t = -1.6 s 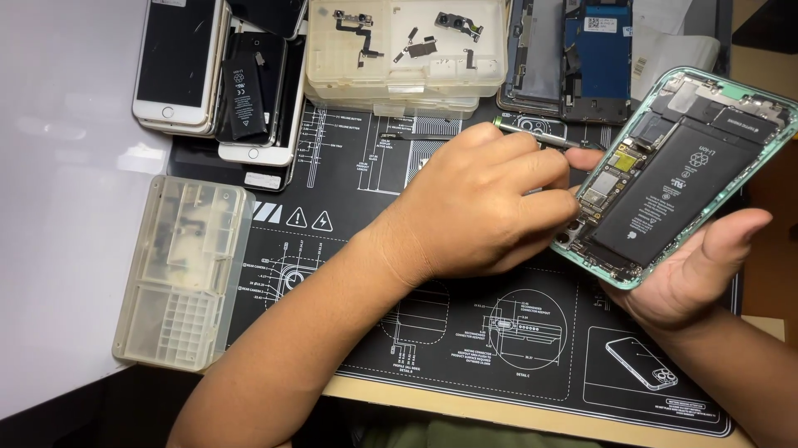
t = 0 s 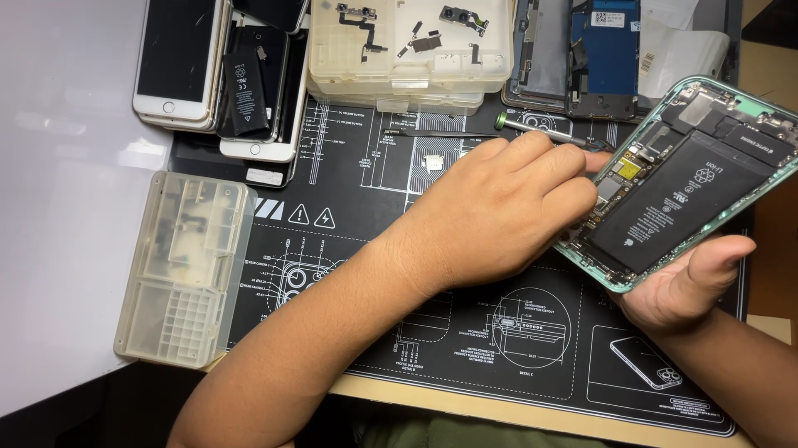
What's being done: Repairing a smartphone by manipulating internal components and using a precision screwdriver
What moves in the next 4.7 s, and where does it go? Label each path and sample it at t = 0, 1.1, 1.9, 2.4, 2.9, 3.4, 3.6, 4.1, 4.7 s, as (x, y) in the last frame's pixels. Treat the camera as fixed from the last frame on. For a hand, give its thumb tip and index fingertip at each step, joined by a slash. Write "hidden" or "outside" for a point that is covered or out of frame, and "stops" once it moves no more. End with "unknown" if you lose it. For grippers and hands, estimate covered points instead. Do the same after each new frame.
opened mint-green smartphone: (680, 183) (676, 180) (685, 178) (679, 183) (663, 194) (649, 202) (651, 203) (673, 192) (521, 263)
left hand: (581, 199)/(576, 197) (580, 209)/(575, 202) (577, 215)/(587, 213) (570, 196)/(562, 216) (566, 232)/(563, 211) (573, 206)/(582, 181) (578, 194)/(582, 179) (565, 187)/(570, 165) (492, 217)/(489, 230)
right hand: (635, 150)/(542, 191) (742, 240)/(642, 113) (748, 237)/(627, 147) (733, 244)/(616, 154) (717, 257)/(641, 133) (703, 260)/(617, 143) (711, 256)/(628, 139) (715, 238)/(610, 147) (660, 232)/(590, 192)

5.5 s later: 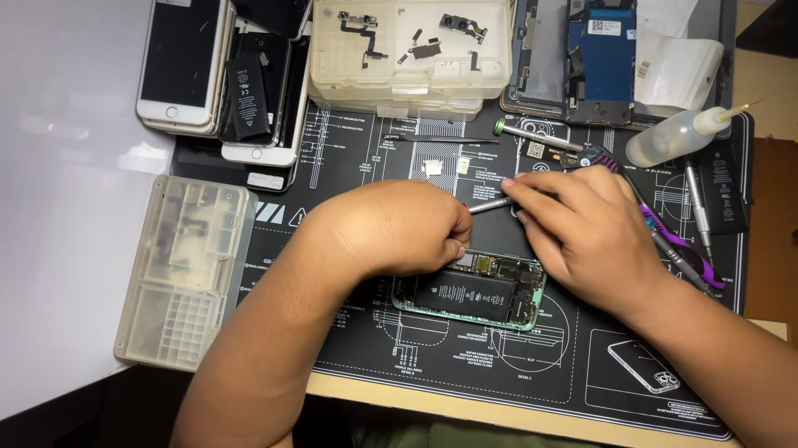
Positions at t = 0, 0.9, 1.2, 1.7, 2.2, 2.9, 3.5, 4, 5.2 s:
left hand: (458, 249)/(451, 259) (443, 244)/(452, 264) (450, 246)/(457, 267) (458, 244)/(461, 265) (473, 243)/(474, 259) (468, 243)/(471, 258) (469, 243)/(472, 261) (471, 244)/(473, 259) (471, 208)/(433, 231)
right hand: (528, 211)/(510, 186) (520, 210)/(519, 193) (523, 216)/(524, 190) (504, 270)/(499, 247) (479, 334)/(504, 255) (493, 321)/(491, 264) (505, 287)/(497, 274) (499, 283)/(488, 278) (482, 321)/(489, 232)

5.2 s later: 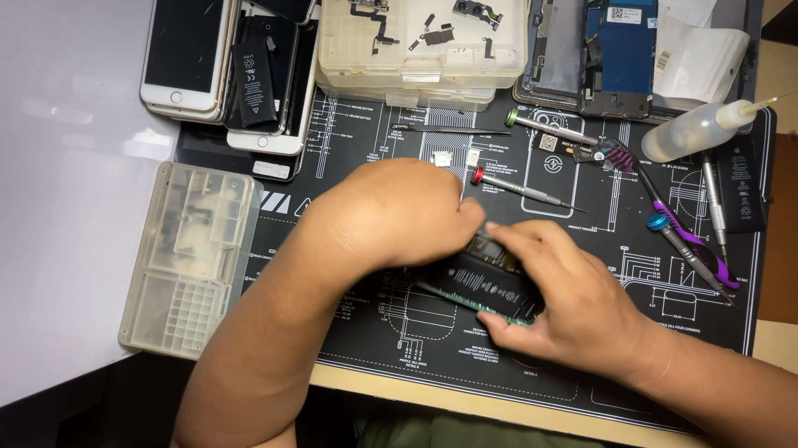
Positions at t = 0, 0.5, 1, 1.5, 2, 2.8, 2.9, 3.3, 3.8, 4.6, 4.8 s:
opened mint-green smartphone: (484, 273) (551, 195) (550, 205) (538, 211) (566, 181) (563, 177) (564, 176) (557, 168) (559, 161) (547, 166) (547, 167)
left hand: (479, 200)/(440, 223) (564, 196)/(566, 113) (578, 175)/(570, 135) (559, 145)/(567, 141) (582, 202)/(560, 113) (553, 174)/(533, 109) (551, 171)/(533, 111) (556, 154)/(546, 114) (557, 153)/(530, 133) (551, 160)/(542, 130) (551, 162)/(541, 131)
right hand: (488, 316)/(497, 226) (569, 243)/(600, 167) (589, 241)/(595, 174) (576, 244)/(580, 173) (587, 244)/(620, 159) (587, 221)/(620, 158) (587, 219)/(619, 160) (591, 214)/(614, 169) (564, 219)/(564, 214) (558, 219)/(558, 210) (558, 219)/(556, 212)

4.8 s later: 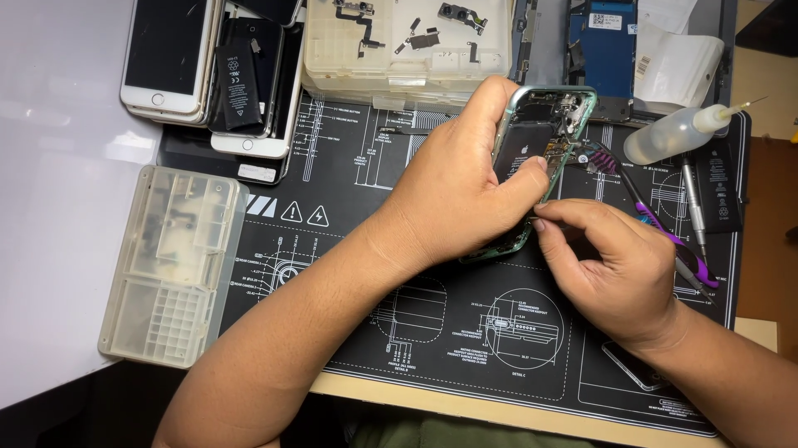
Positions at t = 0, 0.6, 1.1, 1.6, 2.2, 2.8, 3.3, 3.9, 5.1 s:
opened mint-green smartphone: (531, 168) (533, 167) (533, 165) (538, 161) (530, 155) (536, 219) (530, 237) (522, 250) (488, 296)
left hand: (534, 163)/(524, 132) (536, 164)/(525, 129) (536, 165)/(524, 127) (538, 168)/(532, 127) (534, 141)/(517, 98) (517, 172)/(523, 160) (539, 177)/(514, 204) (520, 193)/(506, 208) (477, 235)/(475, 264)
right hand: (543, 219)/(541, 212) (547, 218)/(545, 214) (545, 215)/(542, 210) (543, 215)/(539, 213) (563, 219)/(586, 176) (591, 215)/(567, 198) (571, 222)/(544, 212) (560, 225)/(535, 216) (520, 262)/(527, 281)

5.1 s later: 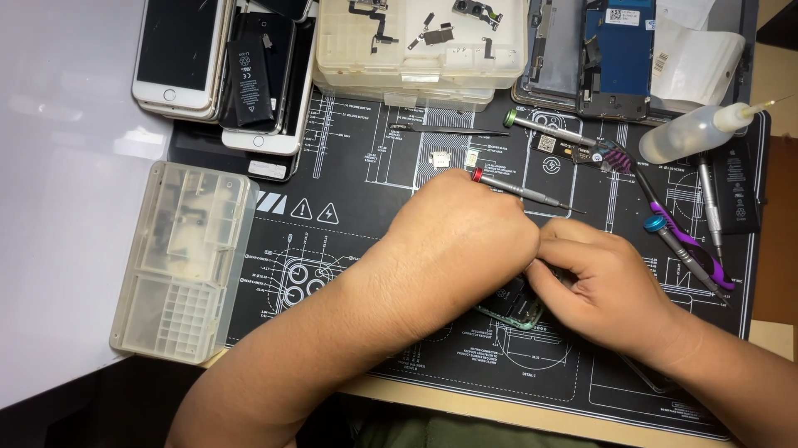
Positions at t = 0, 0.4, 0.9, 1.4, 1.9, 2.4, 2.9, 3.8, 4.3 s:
opened mint-green smartphone: (499, 296) (482, 287) stops
red-capped precision screwdriver: (519, 190) (519, 190) (509, 188) (499, 186) (575, 190) (546, 198) (534, 194) (550, 202) (550, 192)
left hand: (488, 234)/(486, 264) (471, 228)/(474, 250) (477, 233)/(479, 254) (476, 232)/(480, 253) (476, 231)/(479, 251) (483, 231)/(480, 248) (490, 231)/(483, 245) (475, 228)/(476, 245) (487, 233)/(485, 247)
right hand: (532, 262)/(539, 281) (529, 251)/(516, 233) (532, 216)/(532, 183) (511, 209)/(511, 177) (562, 204)/(590, 151) (530, 222)/(571, 145) (521, 222)/(548, 146) (534, 227)/(586, 155) (535, 216)/(579, 138)

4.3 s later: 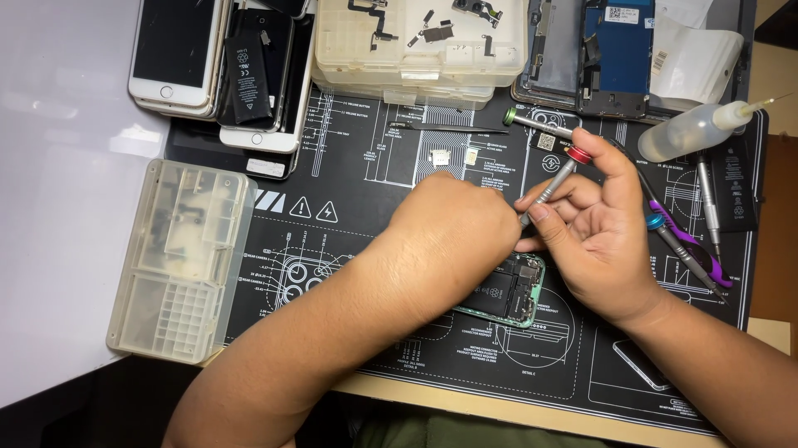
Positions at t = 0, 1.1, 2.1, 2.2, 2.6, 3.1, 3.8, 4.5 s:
red-capped precision screwdriver: (550, 190) (541, 194) (541, 193) (542, 194) (548, 192) (603, 177) (726, 191) (716, 144)
left hand: (486, 232)/(485, 246) (494, 234)/(491, 242) (478, 228)/(482, 244) (477, 229)/(482, 245) (480, 228)/(482, 243) (467, 216)/(480, 212) (474, 193)/(481, 197) (498, 191)/(503, 200)
right hand: (535, 215)/(579, 137) (528, 224)/(559, 146) (528, 219)/(563, 144) (527, 219)/(564, 144) (540, 211)/(577, 138) (591, 187)/(670, 136) (714, 190)/(775, 189) (701, 146)/(715, 127)

